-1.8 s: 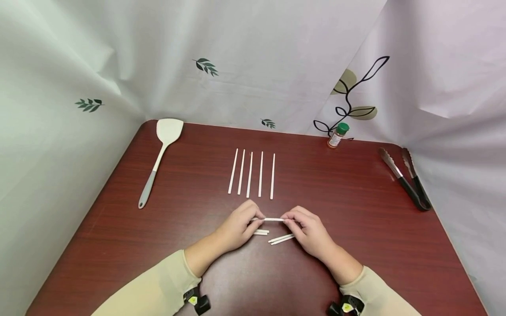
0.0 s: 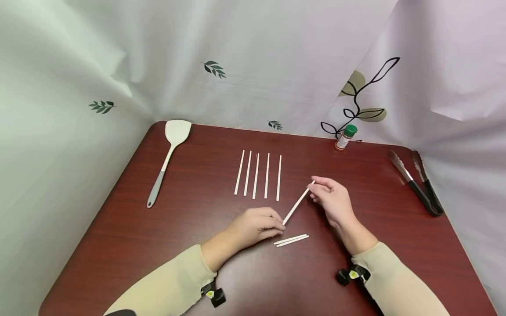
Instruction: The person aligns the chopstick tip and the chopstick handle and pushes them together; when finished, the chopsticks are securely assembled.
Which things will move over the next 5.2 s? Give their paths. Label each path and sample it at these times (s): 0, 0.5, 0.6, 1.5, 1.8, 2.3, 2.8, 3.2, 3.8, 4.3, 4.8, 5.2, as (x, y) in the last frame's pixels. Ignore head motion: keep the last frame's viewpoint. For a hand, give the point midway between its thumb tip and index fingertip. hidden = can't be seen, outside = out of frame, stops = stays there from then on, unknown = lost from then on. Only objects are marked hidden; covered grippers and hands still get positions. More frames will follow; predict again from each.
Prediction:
white chopstick handle: (290, 213) (299, 189) (298, 187) (294, 184) (294, 187) (294, 192) stops
white chopstick tip: (306, 192) (306, 170) (304, 167) (293, 166) stops
white chopstick handle: (262, 232) (262, 232) (262, 232) (262, 232) (262, 232) (262, 232) (262, 232) (262, 232) (258, 233) (260, 222) (264, 217) (265, 216)
white chopstick tip: (290, 239) (290, 239) (290, 239) (290, 239) (290, 239) (290, 239) (290, 239) (290, 239) (292, 239) (296, 223) stops
left hand: (280, 233) (294, 213) (294, 210) (294, 206) (295, 203) (269, 213) (253, 225) (253, 233) (253, 235) (253, 224) (261, 218) (260, 216)
right hand: (309, 182) (305, 161) (301, 159) (291, 159) (292, 157) (302, 181) (290, 228) (285, 245) (287, 242) (290, 226) stops

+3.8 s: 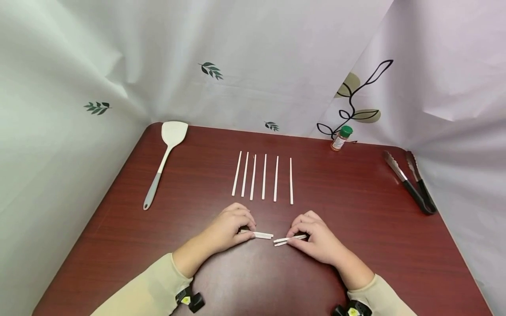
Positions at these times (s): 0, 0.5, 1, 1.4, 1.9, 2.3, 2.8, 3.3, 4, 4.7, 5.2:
white chopstick handle: (257, 233) (259, 223) (262, 217) (263, 216) (263, 216) (266, 217) (267, 221) (269, 224) (277, 229) (285, 230) (298, 212)
white chopstick tip: (290, 239) (293, 223) (294, 220) (294, 220) (293, 220) (294, 221) (294, 223) (293, 225) (303, 210) (302, 203) (307, 186)
left hand: (251, 236) (251, 225) (259, 219) (257, 216) (257, 216) (259, 218) (261, 225) (261, 227) (268, 241) (279, 244) (295, 224)
right hand: (285, 243) (288, 227) (289, 224) (289, 223) (289, 224) (289, 224) (288, 226) (285, 228) (305, 204) (304, 196) (307, 178)

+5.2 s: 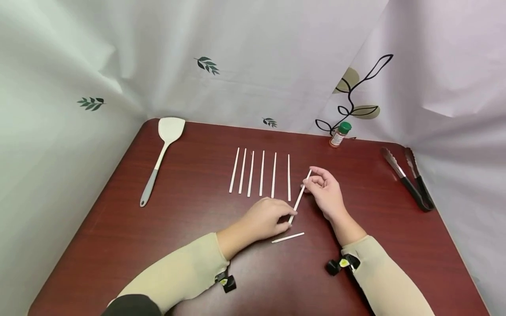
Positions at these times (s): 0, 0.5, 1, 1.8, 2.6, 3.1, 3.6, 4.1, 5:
white chopstick handle: (295, 210) (301, 202) (304, 192) (302, 184) (299, 185) stops
white chopstick tip: (305, 183) (306, 174) (307, 168) (302, 162) (299, 162) stops
left hand: (292, 222) (298, 213) (301, 200) (298, 195) (295, 196) (294, 196) (297, 197) (275, 214) (261, 231)
right hand: (305, 175) (305, 168) (304, 160) (300, 148) (298, 149) (296, 150) (299, 160) (304, 189) (285, 244)

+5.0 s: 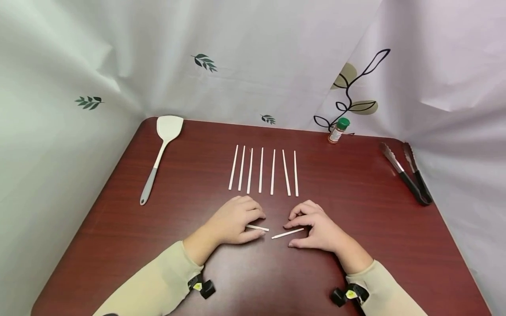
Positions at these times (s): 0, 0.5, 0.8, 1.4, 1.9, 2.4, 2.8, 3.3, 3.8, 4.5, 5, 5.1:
white chopstick handle: (255, 227) (254, 224) (257, 219) (261, 213) (261, 213) (262, 212) (264, 214) (265, 213) (267, 215) (274, 213) (281, 227) (283, 227)
white chopstick tip: (288, 233) (289, 230) (291, 218) (290, 215) (290, 216) (290, 215) (289, 215) (288, 215) (290, 216) (301, 207) (304, 202) (304, 202)
left hand: (261, 228) (255, 228) (256, 222) (259, 217) (258, 216) (259, 216) (261, 217) (262, 217) (264, 219) (269, 216) (277, 237) (278, 240)
right hand: (284, 240) (286, 235) (289, 222) (286, 220) (285, 220) (286, 219) (284, 218) (280, 219) (280, 220) (296, 203) (305, 194) (305, 193)

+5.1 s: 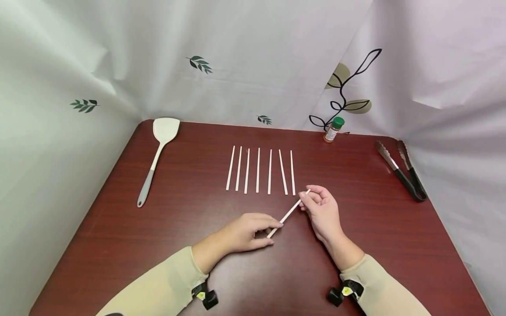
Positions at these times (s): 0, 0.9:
white chopstick handle: (279, 225) (301, 204)
white chopstick tip: (300, 201) (308, 177)
left hand: (275, 239) (300, 213)
right hand: (302, 192) (313, 162)

